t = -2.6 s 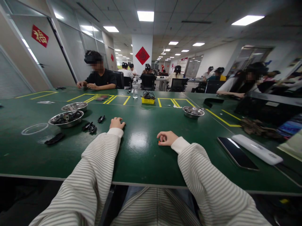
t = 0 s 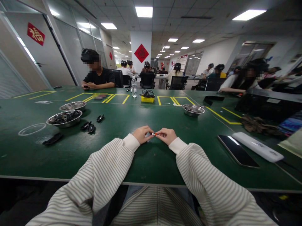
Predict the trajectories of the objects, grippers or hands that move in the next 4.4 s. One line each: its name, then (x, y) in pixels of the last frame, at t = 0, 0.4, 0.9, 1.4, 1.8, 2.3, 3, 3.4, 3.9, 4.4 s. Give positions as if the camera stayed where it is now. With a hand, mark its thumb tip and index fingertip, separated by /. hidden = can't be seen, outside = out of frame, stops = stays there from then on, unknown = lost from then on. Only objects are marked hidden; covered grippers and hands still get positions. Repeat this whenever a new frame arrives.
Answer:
small black connector with metal tip: (151, 134) (151, 135) (151, 133) (145, 130) hidden hidden hidden hidden (120, 123) (120, 123)
small orange cap: (155, 134) (155, 134) (154, 134) (148, 128) hidden hidden hidden hidden hidden (155, 138)
left hand: (153, 136)/(154, 134) (153, 137)/(153, 135) (153, 136)/(153, 134) (148, 130)/(150, 128) (128, 123)/(128, 122) (123, 122)/(123, 121) (124, 122)/(123, 121) (127, 122)/(126, 121) (152, 138)/(152, 136) (155, 143)/(155, 139)

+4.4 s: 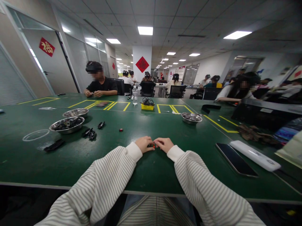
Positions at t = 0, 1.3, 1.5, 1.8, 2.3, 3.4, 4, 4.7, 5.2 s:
small black connector with metal tip: (121, 130) (133, 133) (141, 136) (141, 137) (152, 142) (151, 141) (151, 140) (152, 141) hidden
left hand: (155, 150)/(154, 146) (131, 135)/(136, 133) (141, 140)/(143, 136) (144, 140)/(143, 138) (153, 145)/(152, 143) (153, 144)/(152, 141) (153, 144)/(152, 141) (152, 143)/(153, 141) (140, 133)/(142, 132)

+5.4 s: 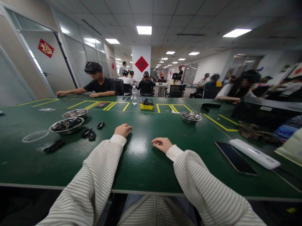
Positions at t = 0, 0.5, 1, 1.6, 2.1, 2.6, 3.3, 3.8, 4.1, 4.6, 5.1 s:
left hand: (130, 130)/(132, 129) (126, 130)/(127, 129) (127, 130)/(128, 130) (127, 130)/(128, 131) (127, 130)/(129, 131) (127, 130)/(129, 129) (149, 144)/(150, 141) (151, 145)/(153, 143) (151, 145)/(153, 144) (151, 145)/(153, 145) (124, 132)/(130, 129)

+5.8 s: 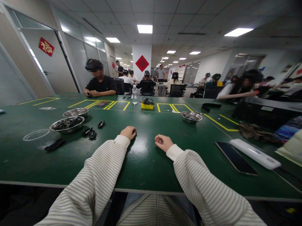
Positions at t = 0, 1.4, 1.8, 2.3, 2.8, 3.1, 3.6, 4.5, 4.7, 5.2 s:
small black connector with metal tip: (134, 132) (149, 139) (150, 138) (150, 138) (150, 139) (151, 139) (146, 136) hidden hidden hidden
left hand: (136, 133)/(136, 131) (152, 142)/(152, 139) (152, 141)/(152, 139) (152, 141)/(152, 139) (152, 141)/(152, 139) (152, 141)/(152, 139) (149, 138)/(150, 136) (127, 129)/(128, 129) (126, 129)/(128, 126) (126, 129)/(128, 126)

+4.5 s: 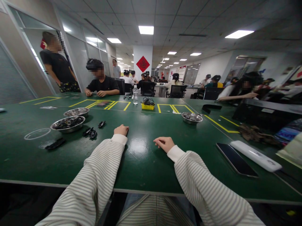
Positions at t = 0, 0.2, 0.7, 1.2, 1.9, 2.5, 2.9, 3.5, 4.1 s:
small black connector with metal tip: hidden hidden hidden (122, 129) (122, 129) (126, 129) (127, 129) (129, 130) hidden
left hand: (128, 130)/(128, 129) (127, 129)/(128, 126) (127, 129)/(128, 127) (137, 133)/(138, 133) (143, 134)/(143, 132) (125, 129)/(123, 129) (127, 130)/(126, 129) (129, 130)/(128, 129) (129, 130)/(130, 129)
right hand: (156, 141)/(154, 142) (156, 141)/(154, 143) (156, 142)/(154, 143) (156, 142)/(154, 144) (156, 146)/(155, 144) stops

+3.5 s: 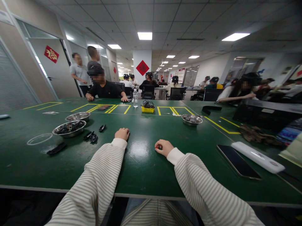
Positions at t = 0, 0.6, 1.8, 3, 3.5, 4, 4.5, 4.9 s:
small black connector with metal tip: (129, 134) hidden hidden (136, 137) (136, 136) (136, 137) (137, 136) (144, 139)
left hand: (129, 133)/(129, 132) (129, 133)/(130, 133) (133, 135)/(133, 134) (138, 138)/(139, 136) (138, 138)/(139, 136) (138, 137)/(138, 137) (139, 137)/(140, 136) (145, 141)/(146, 139)

